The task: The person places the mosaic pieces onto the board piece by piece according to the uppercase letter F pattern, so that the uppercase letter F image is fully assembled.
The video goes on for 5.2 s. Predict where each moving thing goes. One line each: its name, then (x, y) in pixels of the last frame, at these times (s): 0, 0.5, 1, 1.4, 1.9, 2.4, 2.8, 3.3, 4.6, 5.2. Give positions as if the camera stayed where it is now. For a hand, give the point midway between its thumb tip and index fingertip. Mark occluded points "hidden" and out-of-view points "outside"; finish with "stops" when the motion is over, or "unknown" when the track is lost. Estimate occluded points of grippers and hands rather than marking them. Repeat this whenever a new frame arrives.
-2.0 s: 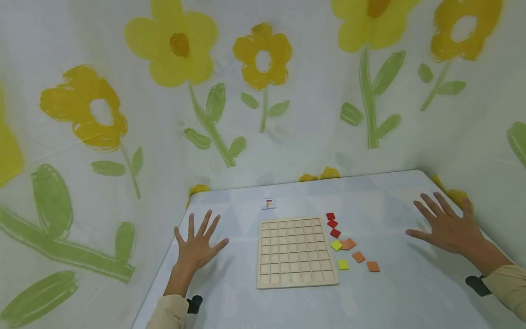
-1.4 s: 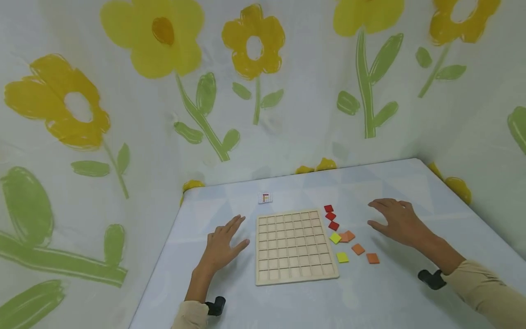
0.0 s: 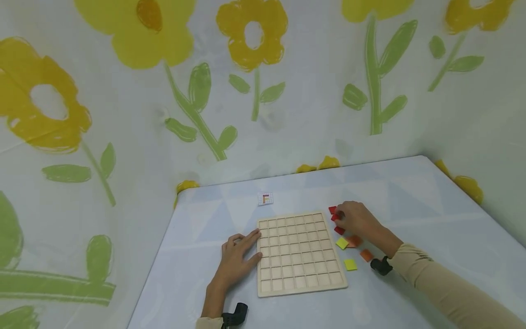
red square tile: (335, 218) (327, 217) (306, 224) (293, 225) (283, 227) stops
right hand: (336, 221) (327, 220) (306, 227) (292, 228) (281, 232) (280, 231) (281, 232) (299, 222) (333, 213) (328, 213)

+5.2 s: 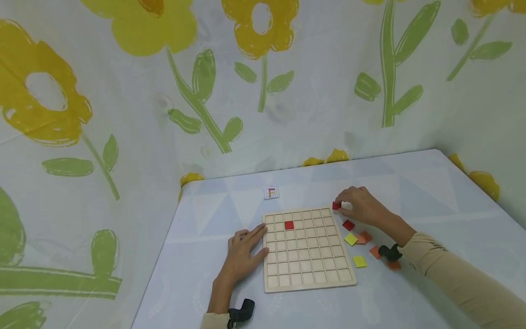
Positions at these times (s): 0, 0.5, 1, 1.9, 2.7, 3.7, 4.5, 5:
red square tile: (336, 206) (325, 212) (311, 217) (300, 223) stops
right hand: (337, 209) (325, 216) (311, 222) (300, 226) (298, 227) (334, 218) (349, 226) (347, 223)

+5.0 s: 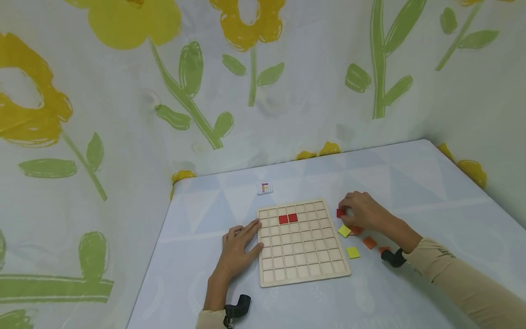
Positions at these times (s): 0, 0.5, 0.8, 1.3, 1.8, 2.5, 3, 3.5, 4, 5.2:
red square tile: (340, 213) (327, 209) (320, 210) (310, 212) (305, 215) stops
right hand: (340, 216) (327, 214) (319, 214) (310, 216) (304, 218) (301, 219) (303, 213) (315, 208) (334, 212) (354, 231)

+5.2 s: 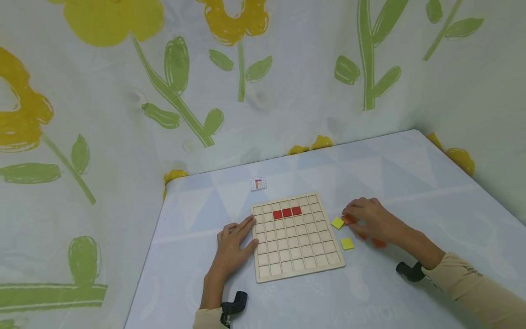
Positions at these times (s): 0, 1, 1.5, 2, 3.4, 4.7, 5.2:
orange square tile: (347, 220) (334, 214) (322, 215) (312, 216) (289, 220) (279, 223) (278, 223)
right hand: (346, 223) (332, 217) (321, 218) (311, 219) (286, 223) (275, 226) (275, 227)

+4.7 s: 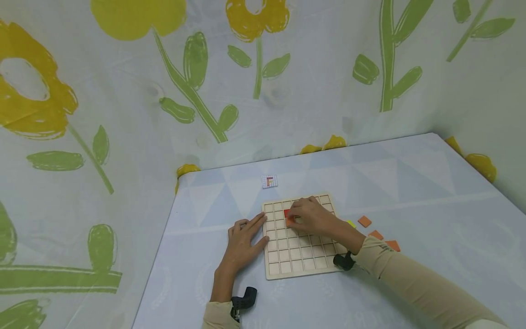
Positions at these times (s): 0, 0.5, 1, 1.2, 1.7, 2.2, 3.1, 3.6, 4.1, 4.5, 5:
orange square tile: (364, 221) (364, 221) (364, 221) (364, 221) hidden hidden (365, 222) (364, 218) (350, 217) (335, 217) (318, 219)
right hand: (287, 224) (286, 225) (290, 225) (296, 221) (328, 219) (345, 220) (364, 223) (363, 222) (350, 221) (335, 222) (318, 224)

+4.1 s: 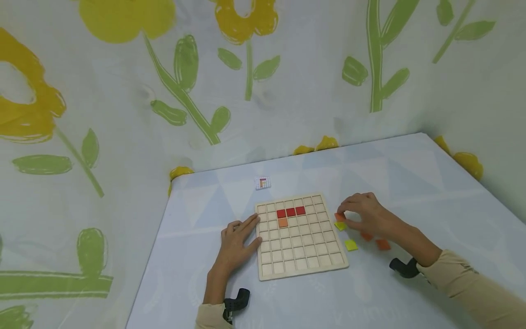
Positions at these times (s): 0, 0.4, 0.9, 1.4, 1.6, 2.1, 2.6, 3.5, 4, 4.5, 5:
orange square tile: (340, 217) (326, 217) (309, 219) (300, 222) (297, 222) (288, 227) (285, 229) stops
right hand: (341, 221) (326, 222) (309, 224) (299, 227) (296, 227) (288, 231) (283, 234) (283, 235) (284, 233) (304, 226) (327, 226)

